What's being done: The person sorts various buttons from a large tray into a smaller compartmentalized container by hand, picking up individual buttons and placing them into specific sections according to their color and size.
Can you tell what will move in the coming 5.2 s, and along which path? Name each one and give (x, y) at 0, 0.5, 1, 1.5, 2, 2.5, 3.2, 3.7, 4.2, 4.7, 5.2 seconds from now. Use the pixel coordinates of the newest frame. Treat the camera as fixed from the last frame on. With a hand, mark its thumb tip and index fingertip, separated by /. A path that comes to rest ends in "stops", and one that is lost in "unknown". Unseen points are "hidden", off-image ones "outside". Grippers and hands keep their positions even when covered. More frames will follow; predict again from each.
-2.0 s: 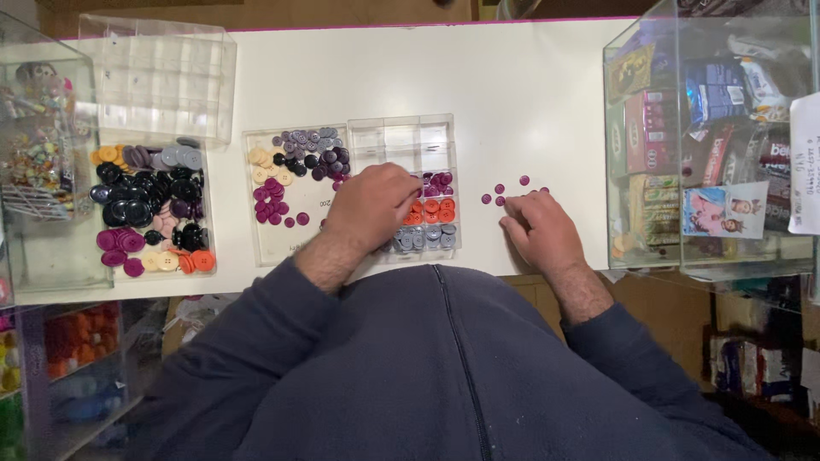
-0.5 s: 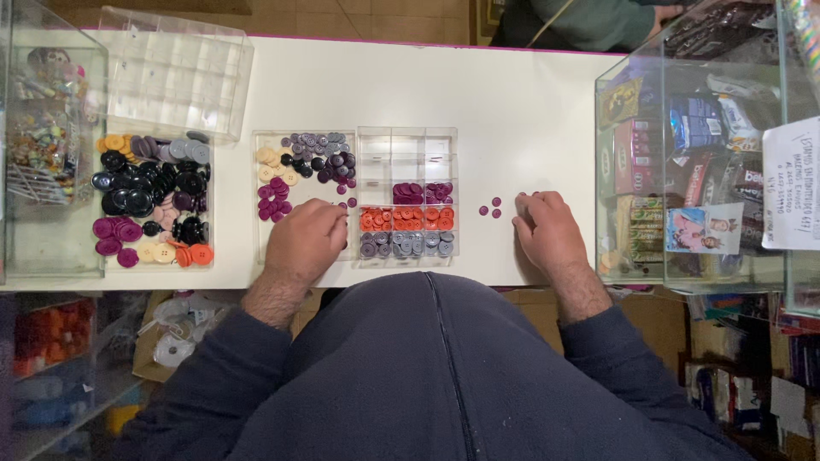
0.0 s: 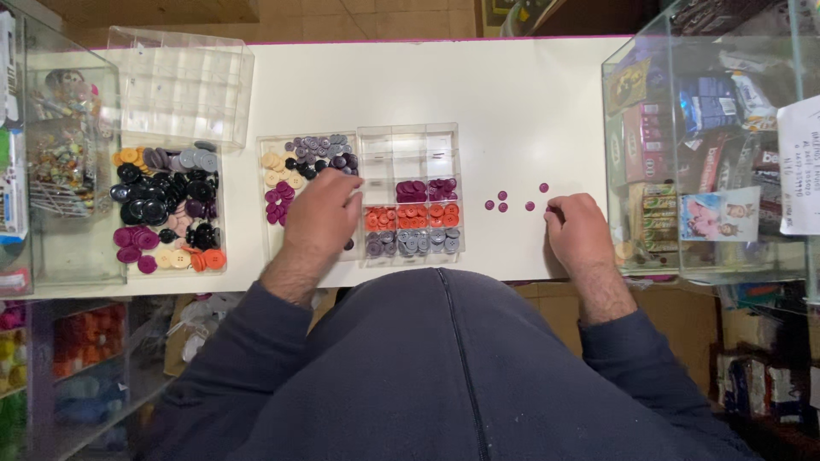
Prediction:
left hand: (360, 198)/(361, 184) (326, 228)/(328, 221) (371, 207)/(371, 204) (333, 200)/(338, 190) (343, 217)/(343, 213) (427, 193)/(426, 186) (344, 207)/(343, 197) (333, 205)/(331, 203) (432, 194)/(437, 186) (338, 207)/(341, 191) (345, 194)/(338, 187)
right hand: (546, 217)/(552, 205) (475, 189)/(471, 180) (532, 211)/(534, 201) (522, 232)/(523, 224) (496, 210)/(496, 199) (509, 224)/(512, 219) (490, 193)/(491, 181) (513, 221)/(513, 213) (523, 238)/(528, 236) (482, 201)/(479, 185) (542, 218)/(546, 200)

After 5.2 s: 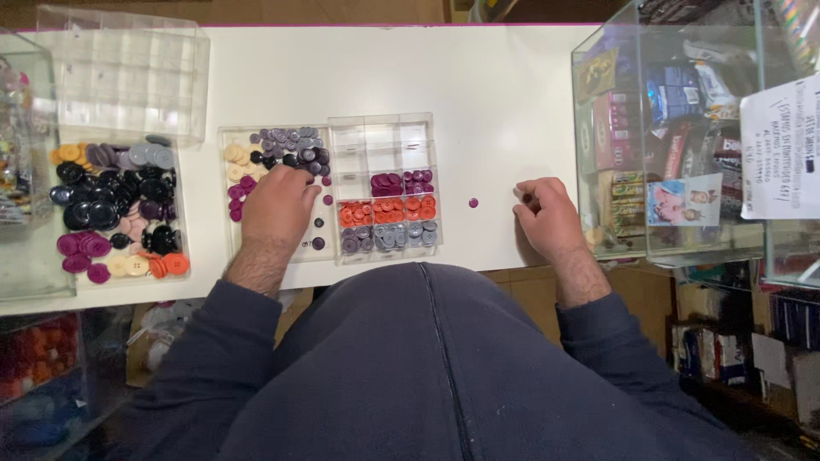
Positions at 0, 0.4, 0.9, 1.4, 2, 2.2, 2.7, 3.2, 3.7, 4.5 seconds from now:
left hand: (317, 190)/(308, 182) (302, 197)/(295, 201) (308, 199)/(306, 202) (330, 211)/(335, 203) (271, 206)/(275, 197) (280, 235)/(283, 225) (330, 208)/(323, 208) (380, 182)/(378, 180) (273, 206)/(274, 191) (317, 218)/(319, 210)
right hand: (518, 208)/(521, 190) (521, 219)/(526, 213) (507, 221)/(510, 213) (479, 208)/(478, 199) (507, 233)/(511, 230) (494, 207)/(493, 202) (486, 214)/(488, 209) (489, 231)/(489, 227) stops

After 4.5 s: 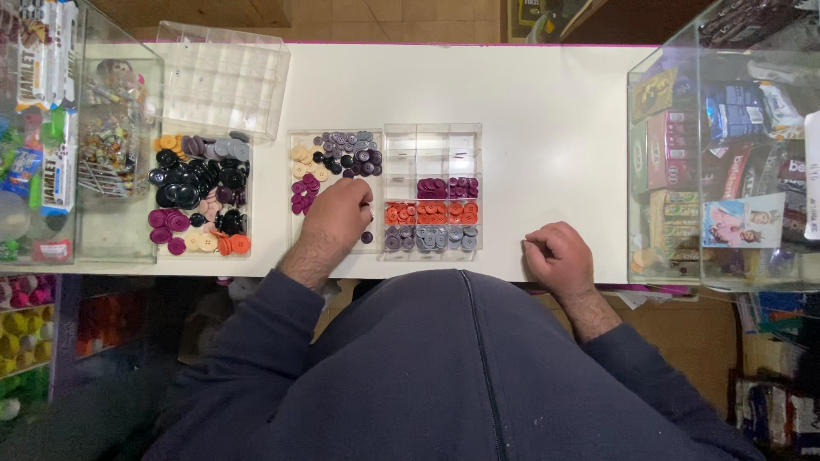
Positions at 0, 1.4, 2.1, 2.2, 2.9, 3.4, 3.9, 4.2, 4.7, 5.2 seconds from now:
left hand: (365, 210)/(368, 203) (319, 227)/(314, 232) (399, 180)/(403, 175) (336, 179)/(339, 171) (303, 216)/(294, 204) (312, 218)/(315, 204) (313, 216)/(328, 204) (333, 221)/(323, 188) (320, 214)/(325, 194) (345, 237)/(344, 224)
right hand: (528, 242)/(527, 240) (525, 241)/(526, 241) (522, 244)/(523, 242) (522, 243)/(521, 243) (522, 243)/(526, 242) (523, 243)/(526, 242) (523, 245)/(523, 244) (523, 244)/(522, 244) (523, 242)/(522, 241) (393, 233)/(385, 217)

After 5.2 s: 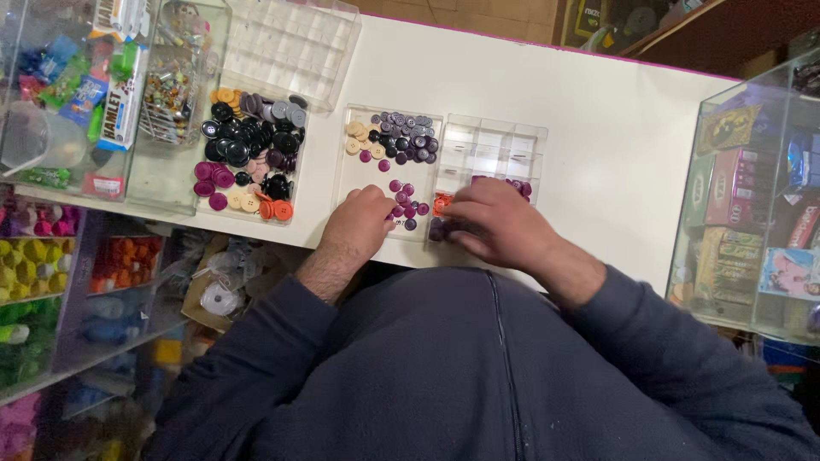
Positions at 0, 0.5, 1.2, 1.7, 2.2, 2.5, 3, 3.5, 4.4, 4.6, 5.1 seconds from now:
magenta button: hidden hidden hidden hidden hidden hidden hidden (600, 238) (600, 246) (580, 238) (447, 177)
magenta button: hidden hidden (347, 189) (347, 189) (347, 189) (347, 189) (347, 189) (347, 189) hidden hidden (380, 193)
left hand: (391, 225)/(391, 212) (376, 222)/(370, 219) (373, 222)/(370, 216) (373, 220)/(372, 216) (377, 220)/(372, 214) (417, 210)/(413, 205) (607, 215)/(595, 216) (528, 163)/(523, 162) (350, 199)/(342, 201) (351, 193)/(343, 201) (377, 190)/(380, 188)
right hand: (451, 231)/(446, 214) (400, 224)/(390, 201) (396, 214)/(389, 203) (385, 219)/(383, 214) (388, 211)/(385, 206) (549, 212)/(557, 207) (599, 228)/(605, 225) (622, 246)/(624, 237) (595, 249)/(604, 242) (571, 245)/(579, 240) (546, 204)/(542, 196)

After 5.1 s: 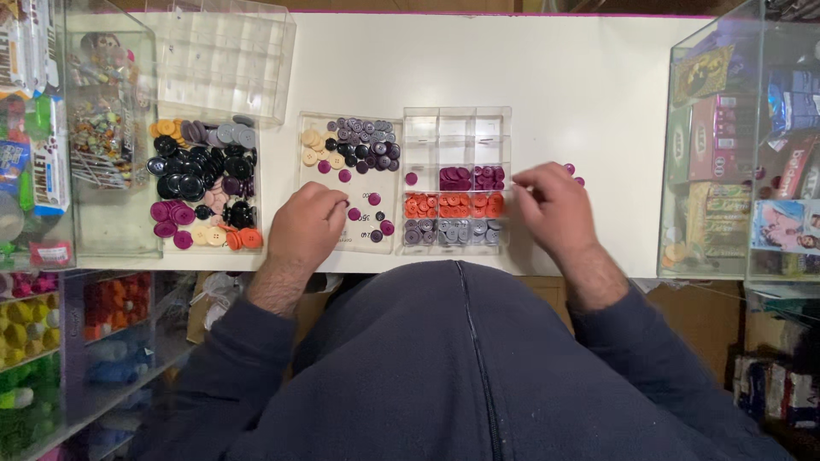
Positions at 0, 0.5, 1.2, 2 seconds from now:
magenta button: (579, 205) (579, 208) (448, 179) hidden
magenta button: (346, 204) (425, 174) stops
left hand: (340, 202)/(344, 199) (348, 192)/(351, 177) (349, 221)/(347, 215) (368, 224)/(377, 212)
right hand: (519, 187)/(514, 179) (574, 215)/(583, 197) (453, 187)/(452, 171) (556, 206)/(561, 198)

